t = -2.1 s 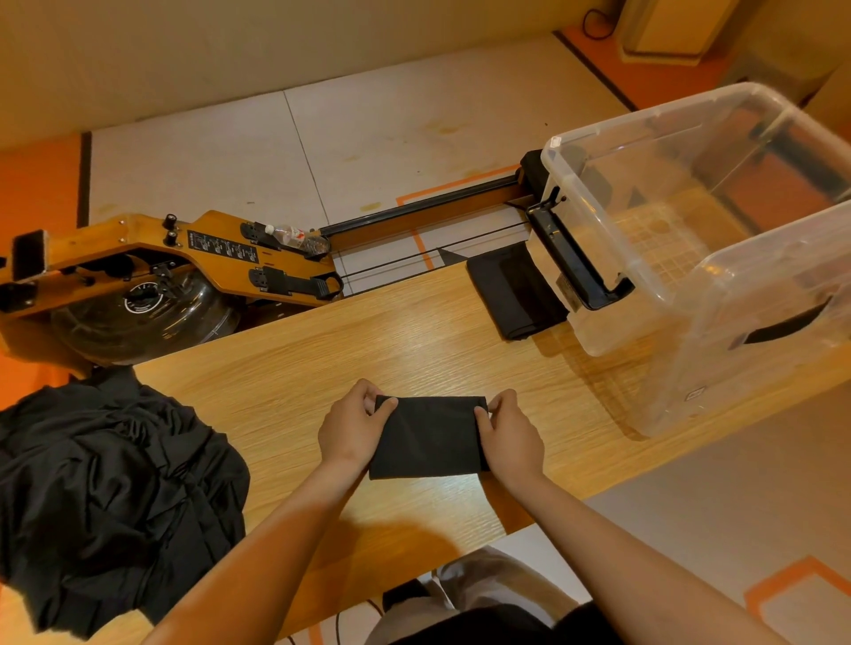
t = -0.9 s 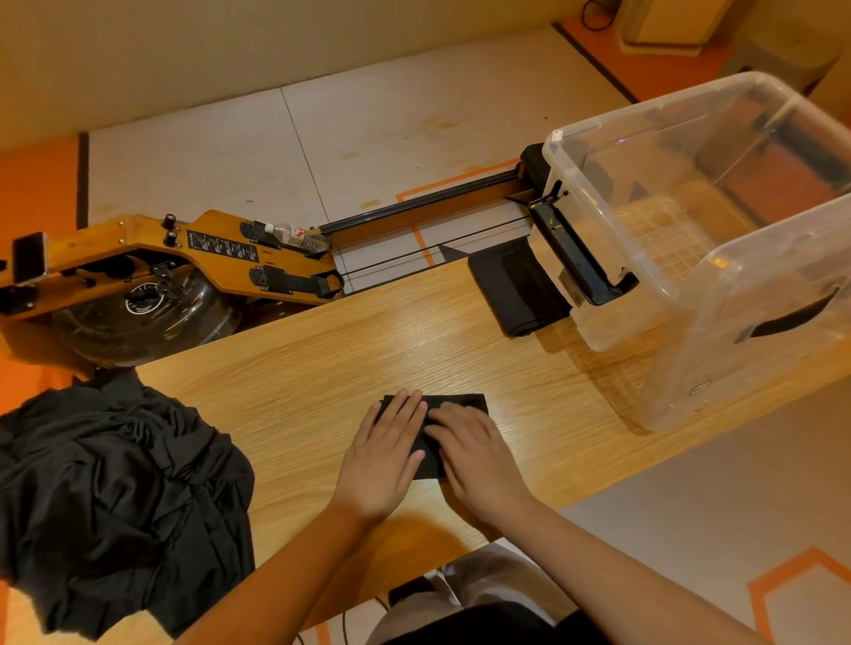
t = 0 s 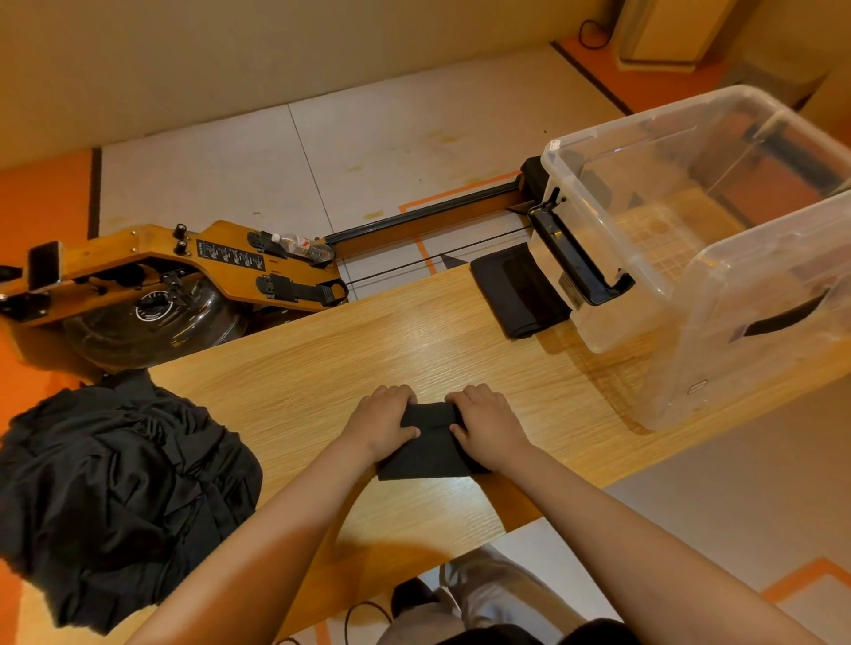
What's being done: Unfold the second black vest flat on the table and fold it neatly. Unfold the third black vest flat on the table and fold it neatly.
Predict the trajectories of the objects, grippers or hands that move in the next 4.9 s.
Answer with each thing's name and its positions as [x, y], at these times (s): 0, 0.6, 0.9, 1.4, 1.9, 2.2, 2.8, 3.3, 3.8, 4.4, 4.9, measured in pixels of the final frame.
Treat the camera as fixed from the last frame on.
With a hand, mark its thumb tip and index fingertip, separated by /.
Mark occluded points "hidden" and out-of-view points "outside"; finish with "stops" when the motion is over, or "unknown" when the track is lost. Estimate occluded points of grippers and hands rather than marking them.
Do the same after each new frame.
folded black vest: [431, 442] [459, 419] [485, 363] [511, 288] [520, 289] [520, 289] [524, 289] [520, 284] stops
left hand: [420, 424]/[417, 399] [444, 392]/[441, 385] [469, 321]/[467, 327] [521, 236]/[514, 234] [523, 242]/[518, 225] [520, 243]/[515, 229] [510, 239]/[507, 232] [487, 257]/[477, 232] [501, 297]/[484, 265] [488, 260]/[472, 248] [451, 317]/[429, 278]
right hand: [450, 418]/[446, 394] [482, 412]/[485, 403] [516, 344]/[509, 341] [555, 298]/[550, 294] [552, 305]/[552, 304] [554, 308]/[556, 310] [564, 315]/[561, 310] [541, 338]/[546, 321] [501, 357]/[514, 316] [514, 348]/[526, 303] [483, 368]/[490, 317]

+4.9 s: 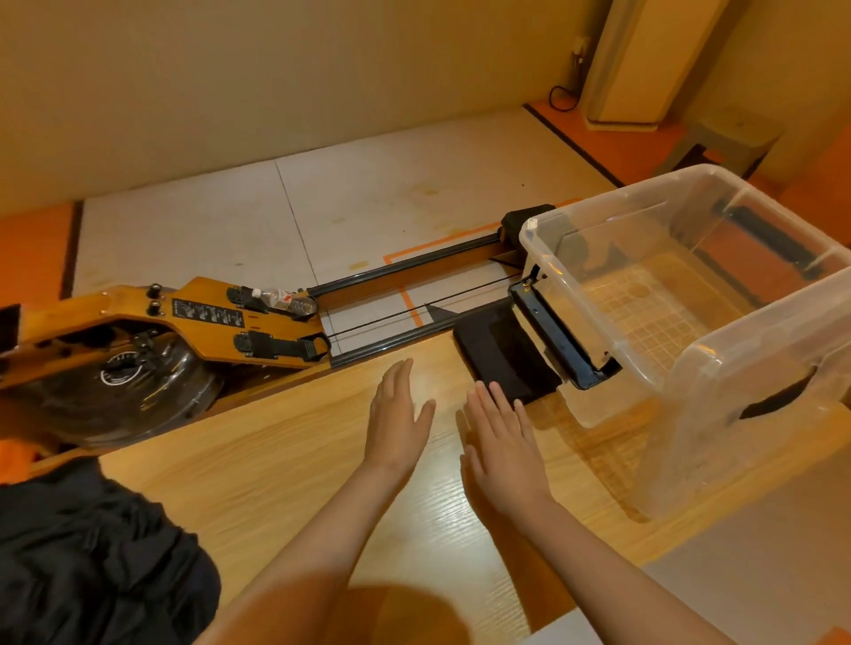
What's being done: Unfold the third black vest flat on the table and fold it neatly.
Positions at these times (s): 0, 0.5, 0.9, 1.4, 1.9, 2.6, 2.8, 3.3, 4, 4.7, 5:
black V-neck vest with white label: hidden hidden [29, 628] outside [163, 446] [386, 455] [386, 450] [392, 447] [354, 414] [275, 284] [227, 192]
left hand: [432, 397]/[408, 355] [169, 576]/[122, 536] outside outside [3, 325]/[14, 382] [311, 524]/[277, 504] [327, 532]/[281, 520] [370, 537]/[348, 556] [147, 457]/[140, 436] outside outside
right hand: [467, 452]/[473, 395] [236, 556]/[220, 491] outside/[62, 550] [52, 547]/[39, 524] [202, 298]/[193, 301] [376, 507]/[368, 454] [382, 496]/[379, 443] [386, 472]/[390, 455] [426, 275]/[425, 283] outside outside

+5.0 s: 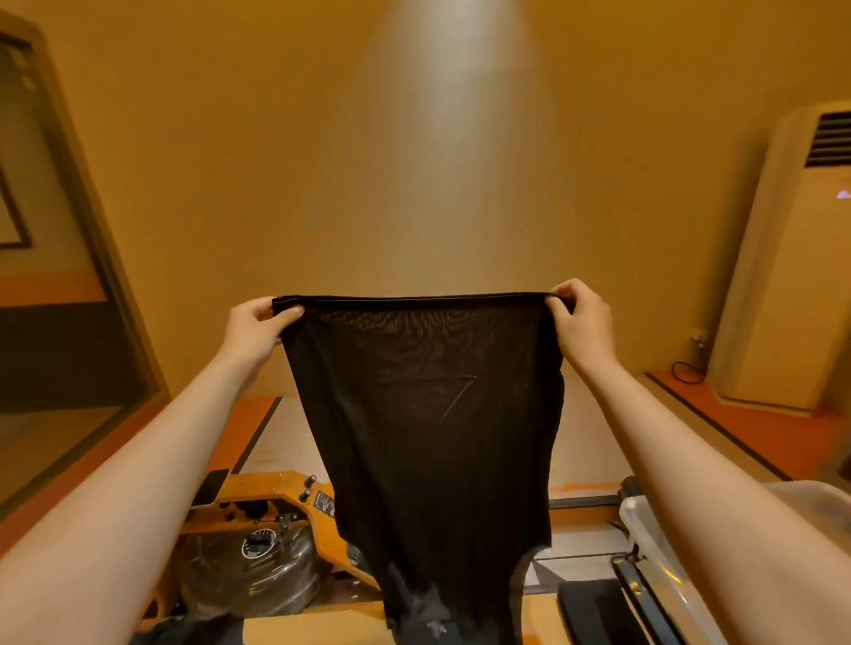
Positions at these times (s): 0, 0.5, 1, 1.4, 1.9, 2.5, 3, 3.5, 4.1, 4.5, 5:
black V-neck vest with white label: [436, 452] [407, 400] [418, 446] [426, 479] outside outside outside outside outside outside outside
left hand: [299, 308]/[303, 302] [275, 266]/[279, 262] [271, 305]/[277, 298] [286, 303]/[286, 308] [492, 519]/[505, 520] outside outside outside outside outside [239, 621]/[255, 597]
right hand: [553, 294]/[547, 295] [543, 256]/[537, 257] [550, 294]/[543, 297] [549, 326]/[547, 335] [542, 622]/[534, 643] outside outside outside outside outside [575, 549]/[556, 540]

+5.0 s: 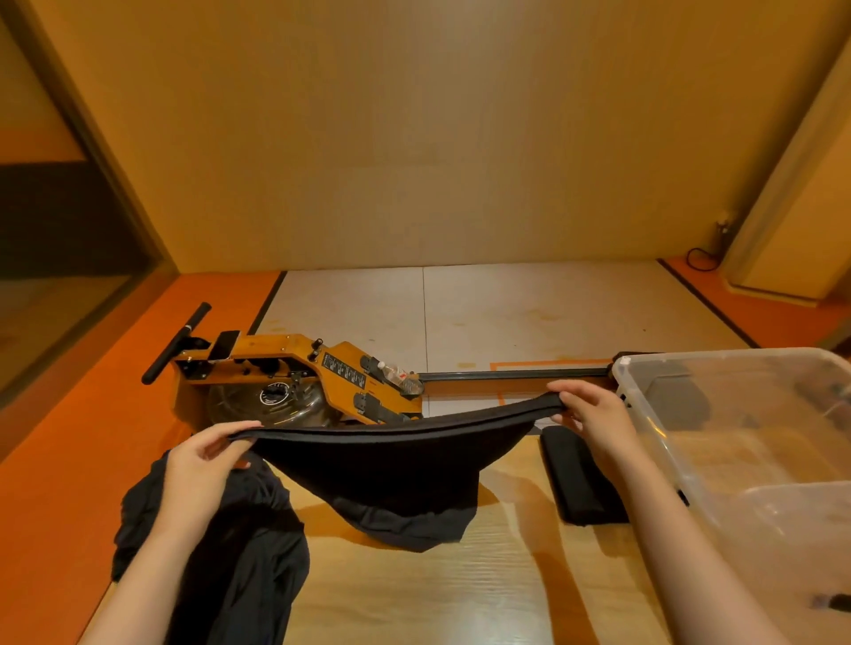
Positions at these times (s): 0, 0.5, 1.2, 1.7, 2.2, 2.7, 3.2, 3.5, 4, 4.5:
black V-neck vest with white label: [402, 472] [396, 465] [391, 425] [409, 373] [429, 401] [425, 374] [407, 217] [423, 259] [428, 490] [411, 622]
left hand: [247, 438]/[260, 420] [243, 412]/[254, 398] [215, 368]/[226, 353] [180, 275]/[195, 270] [236, 318]/[243, 317] [264, 262]/[269, 258] [185, 37]/[192, 28] [200, 168]/[206, 154] [250, 515]/[257, 505] outside
right hand: [564, 394]/[547, 386] [541, 403]/[537, 375] [568, 337]/[561, 329] [626, 239]/[618, 231] [603, 263]/[596, 258] [573, 223]/[566, 219] [624, 14]/[617, 5] [624, 150]/[620, 139] [594, 443]/[588, 435] outside

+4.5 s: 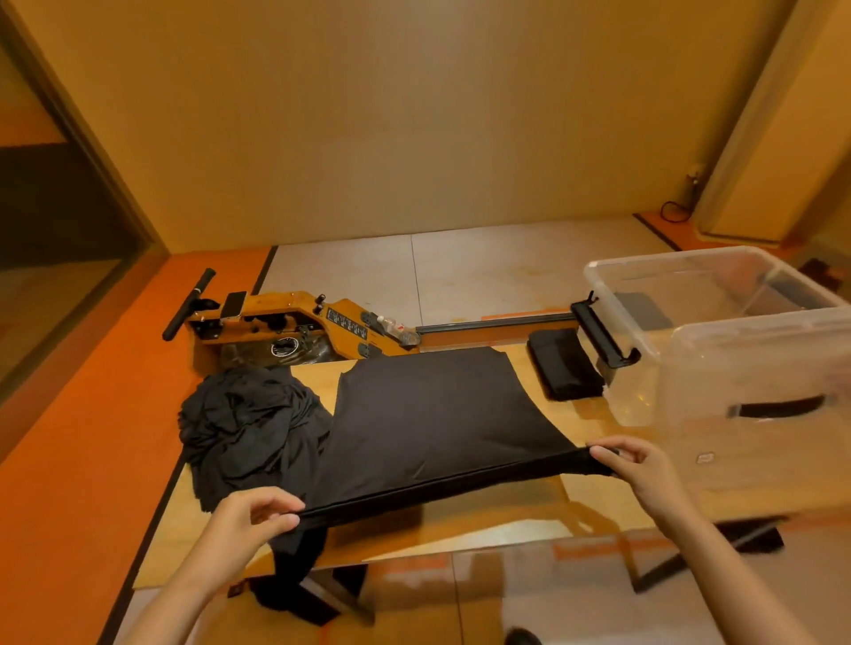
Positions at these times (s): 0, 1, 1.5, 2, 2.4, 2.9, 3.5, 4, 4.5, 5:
black V-neck vest with white label: [436, 432] [455, 492] [451, 387] [447, 134] [453, 176] [456, 365] [457, 504] [455, 524] [452, 476] [454, 458]
left hand: [296, 521]/[304, 514] [300, 609]/[300, 616] [309, 325]/[319, 326] outside [274, 120]/[291, 107] [294, 379]/[307, 367] [284, 578]/[302, 575] [283, 591]/[300, 584] [304, 446]/[316, 442] [373, 404]/[365, 387]
right hand: [592, 451]/[585, 447] [654, 569]/[646, 563] [592, 295]/[588, 292] outside [624, 105]/[618, 98] [626, 325]/[619, 321] [681, 526]/[669, 509] [728, 603]/[674, 532] [604, 413]/[598, 409] [506, 385]/[504, 367]

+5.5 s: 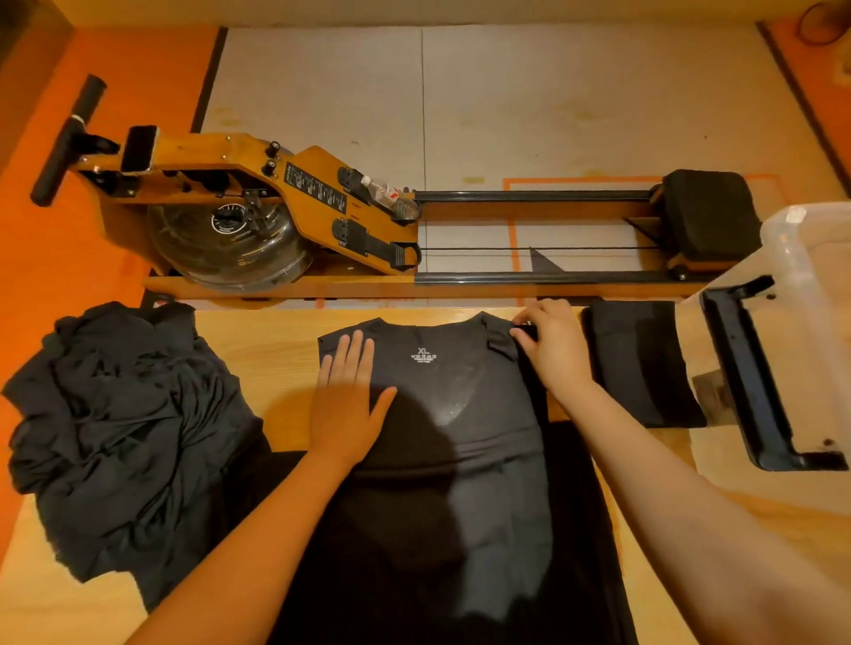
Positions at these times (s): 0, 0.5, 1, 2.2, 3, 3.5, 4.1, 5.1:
black V-neck vest with white label: [432, 492] [443, 480] [437, 478] [439, 520] [432, 560] [427, 633] [442, 525] [441, 472]
left hand: [392, 384]/[366, 344] [390, 378]/[363, 340] [387, 360]/[359, 326] [296, 487]/[294, 457] [260, 500]/[264, 497] [205, 585]/[174, 610] [278, 423]/[288, 418] [309, 330]/[310, 334]
right hand: [516, 333]/[518, 328] [528, 303]/[527, 299] [477, 388]/[492, 350] [593, 491]/[589, 471] [624, 506]/[625, 510] [728, 596]/[703, 587] [642, 410]/[623, 408] [590, 338]/[592, 325]

